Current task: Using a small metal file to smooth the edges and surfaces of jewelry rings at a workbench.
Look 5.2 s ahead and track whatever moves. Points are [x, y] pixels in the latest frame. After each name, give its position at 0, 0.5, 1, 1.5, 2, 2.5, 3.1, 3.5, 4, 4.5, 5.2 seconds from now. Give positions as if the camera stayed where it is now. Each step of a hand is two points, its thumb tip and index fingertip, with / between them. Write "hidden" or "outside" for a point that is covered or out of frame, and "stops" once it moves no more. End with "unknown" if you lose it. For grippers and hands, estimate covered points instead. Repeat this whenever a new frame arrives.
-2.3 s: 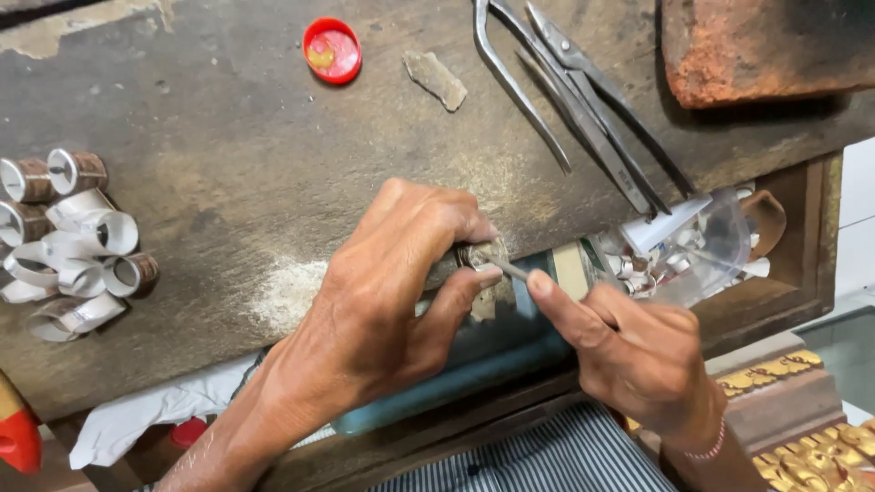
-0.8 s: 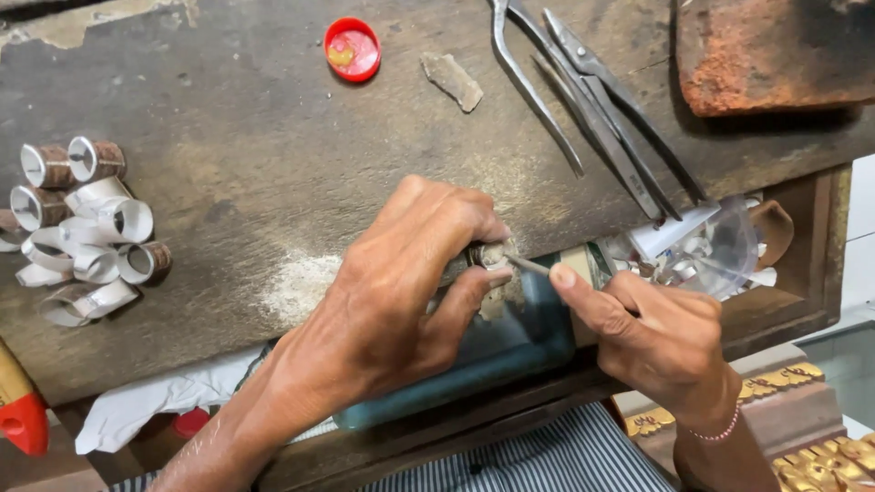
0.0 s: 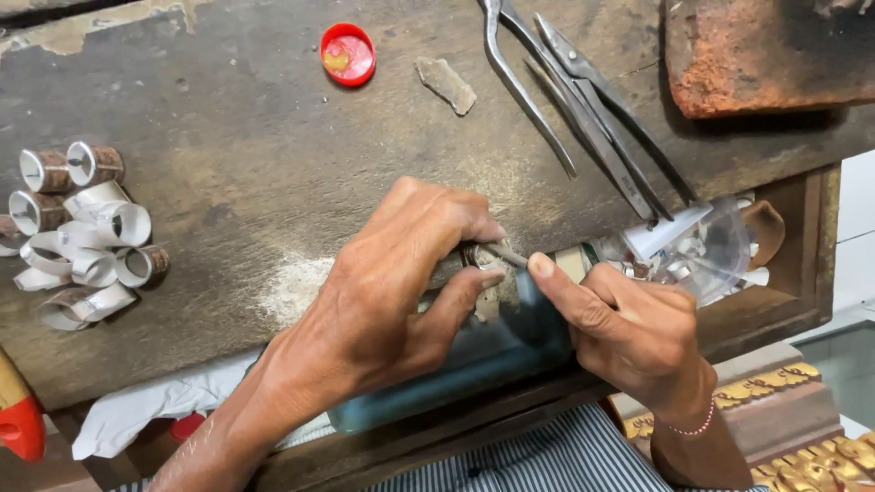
right hand: [577, 281]/[542, 262] [568, 293]/[539, 268] [597, 293]/[547, 280] [602, 285]/[545, 268] [595, 278]/[538, 263] [621, 281]/[547, 265] [605, 274]/[545, 259] [578, 280]/[543, 251] [587, 262]/[543, 247] [578, 278]/[541, 252] [586, 256]/[539, 246]

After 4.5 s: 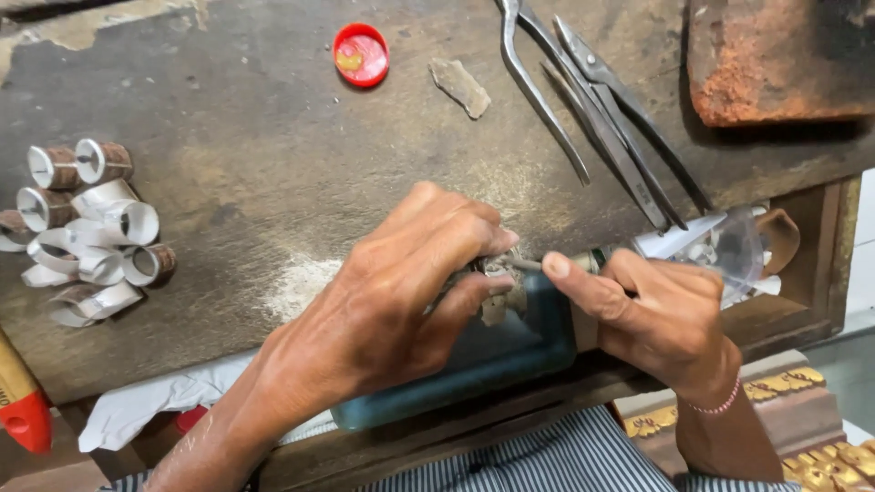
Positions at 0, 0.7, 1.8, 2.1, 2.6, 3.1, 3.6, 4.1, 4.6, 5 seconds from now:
small metal file: [533, 265] [528, 261] [532, 264] [532, 266] [542, 272] [544, 333] [526, 328] [529, 339] [488, 347] [479, 343]
silver ring: [492, 265] [494, 266] [498, 267] [499, 267] [494, 267] [532, 345] [506, 346] [511, 349] [434, 371] [401, 362]
left hand: [504, 273]/[503, 249] [504, 273]/[504, 251] [510, 272]/[505, 252] [512, 274]/[504, 252] [509, 280]/[504, 253] [540, 370]/[539, 318] [514, 390]/[505, 338] [516, 393]/[532, 327] [449, 386]/[427, 369] [428, 396]/[395, 364]
right hand: [590, 292]/[554, 265] [599, 270]/[551, 259] [576, 289]/[555, 263] [587, 290]/[554, 266] [582, 300]/[564, 274] [559, 353]/[546, 325] [530, 347]/[527, 329] [534, 359]/[530, 334] [488, 366]/[480, 342] [490, 358]/[487, 333]

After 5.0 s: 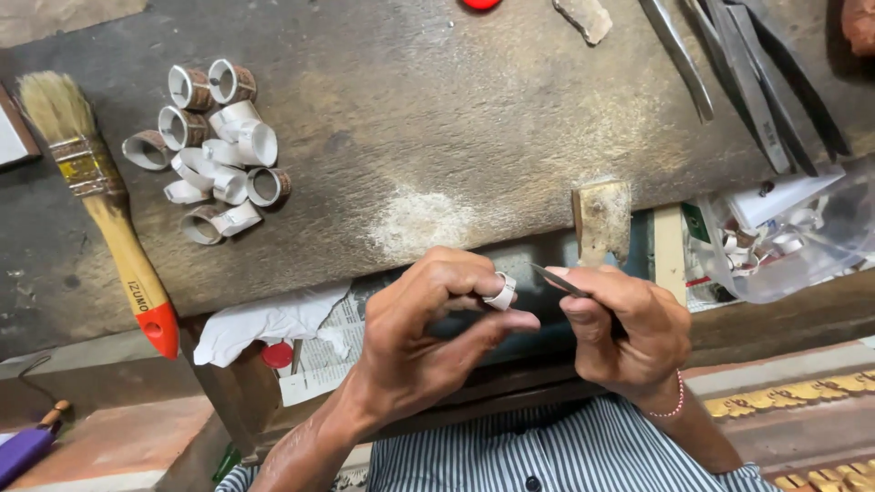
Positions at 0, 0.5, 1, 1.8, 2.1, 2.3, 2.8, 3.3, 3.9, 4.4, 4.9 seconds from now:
small metal file: [565, 286] [527, 239] [516, 244] [539, 279] [562, 309] [566, 303] [564, 299] [563, 300] [569, 297] [558, 302] [544, 311]
silver ring: [500, 291] [488, 276] [488, 276] [494, 286] [520, 296] [522, 298] [528, 303] [526, 301] [531, 294] stops
left hand: [526, 327]/[497, 292] [491, 301]/[482, 288] [498, 300]/[488, 287] [502, 316]/[468, 272] [499, 313]/[505, 276] [501, 310]/[509, 275] [505, 309]/[516, 285] [524, 330]/[517, 279] [522, 313]/[529, 267] [523, 325]/[521, 266] [523, 325]/[518, 273]
right hand: [577, 301]/[572, 277] [553, 281]/[552, 246] [549, 278]/[543, 246] [552, 295]/[548, 258] [555, 315]/[552, 289] [556, 311]/[556, 292] [558, 309]/[563, 290] [556, 308]/[558, 291] [555, 310]/[567, 290] [550, 310]/[555, 297] [548, 314]/[549, 299]

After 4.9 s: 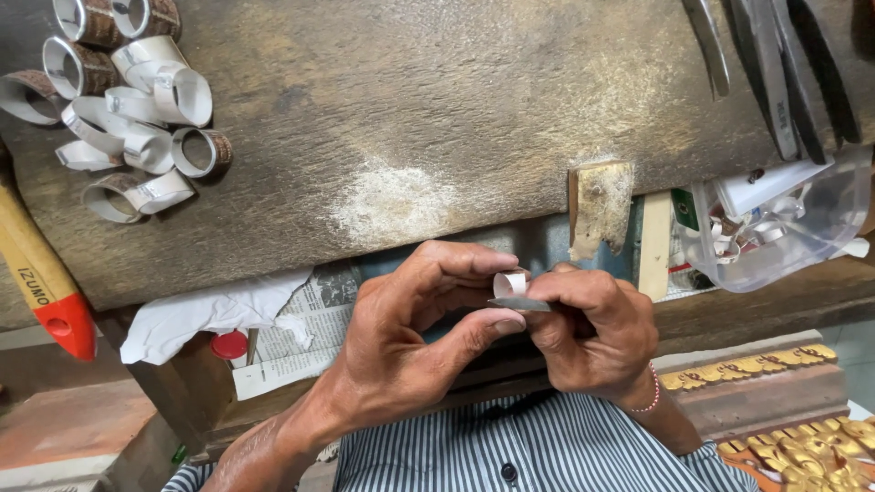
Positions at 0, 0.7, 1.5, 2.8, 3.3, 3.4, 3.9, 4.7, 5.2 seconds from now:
small metal file: [529, 305] [643, 264] [647, 197] [626, 181] [628, 185] [622, 178] [616, 170] [628, 169] [639, 175]
silver ring: [510, 286] [535, 276] [610, 161] [600, 153] stops
left hand: [509, 324]/[505, 264] [548, 311]/[537, 253] [615, 181]/[625, 135] [620, 180]/[613, 157] [613, 180]/[610, 155] [618, 174]/[610, 153] [614, 177]/[598, 159] [606, 179]/[598, 158] [606, 181]/[597, 152]
right hand: [533, 307]/[535, 291] [639, 290]/[631, 249] [672, 245]/[680, 215] [755, 232]/[671, 196] [759, 210]/[668, 189] [746, 204]/[662, 184] [760, 188]/[660, 172] [775, 173]/[664, 164] [765, 180]/[678, 167]

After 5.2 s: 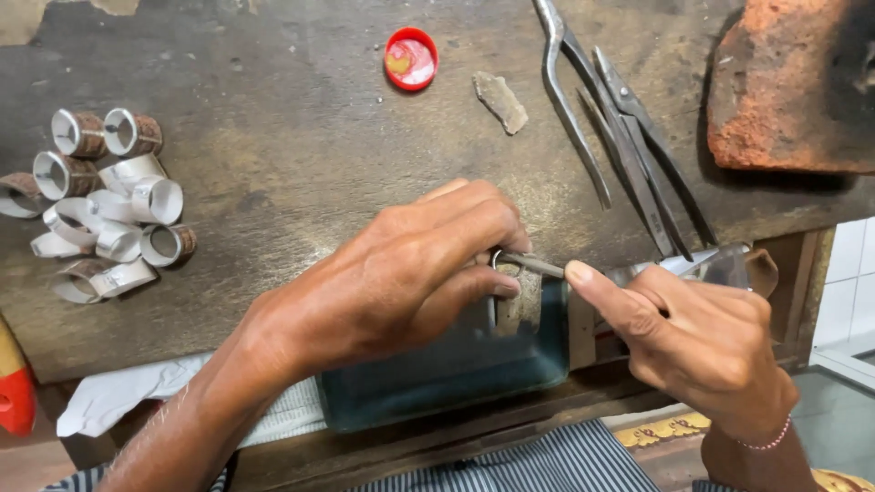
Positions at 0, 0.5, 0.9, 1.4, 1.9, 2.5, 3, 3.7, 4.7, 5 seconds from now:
small metal file: [552, 269] [541, 267] [553, 271] [549, 278] [536, 259] [542, 266] [548, 274] [552, 282] [548, 278] [545, 273]
silver ring: [506, 262] [509, 262] [507, 260] [509, 268] [511, 263] [515, 267] [512, 271] [521, 274] stops
left hand: [515, 282]/[507, 260] [517, 283]/[505, 264] [521, 285]/[501, 266] [522, 286]/[501, 268] [526, 289]/[502, 270] [528, 291]/[508, 270] [530, 290]/[502, 272] stops
right hand: [646, 279]/[578, 267] [640, 284]/[566, 268] [647, 287]/[576, 272] [627, 293]/[568, 276] [618, 294]/[567, 270] [642, 291]/[571, 276] [654, 298]/[576, 277] [646, 305]/[581, 286] [655, 302]/[577, 282] [626, 296]/[575, 276]

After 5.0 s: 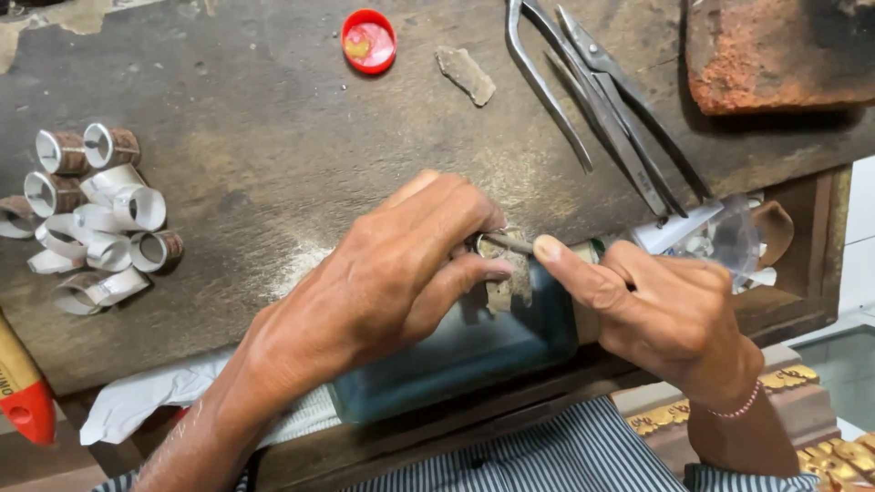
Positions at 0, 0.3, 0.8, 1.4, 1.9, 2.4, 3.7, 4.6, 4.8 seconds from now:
left hand: [504, 261]/[480, 239] [503, 263]/[478, 244] [503, 261]/[478, 243] [508, 263]/[483, 239] [508, 262]/[484, 237] [509, 267]/[485, 245] [518, 261]/[498, 236] stops
right hand: [608, 260]/[552, 246] [600, 266]/[545, 245] [618, 258]/[556, 247] [615, 257]/[556, 245] [630, 265]/[558, 253] [615, 277]/[551, 258] stops

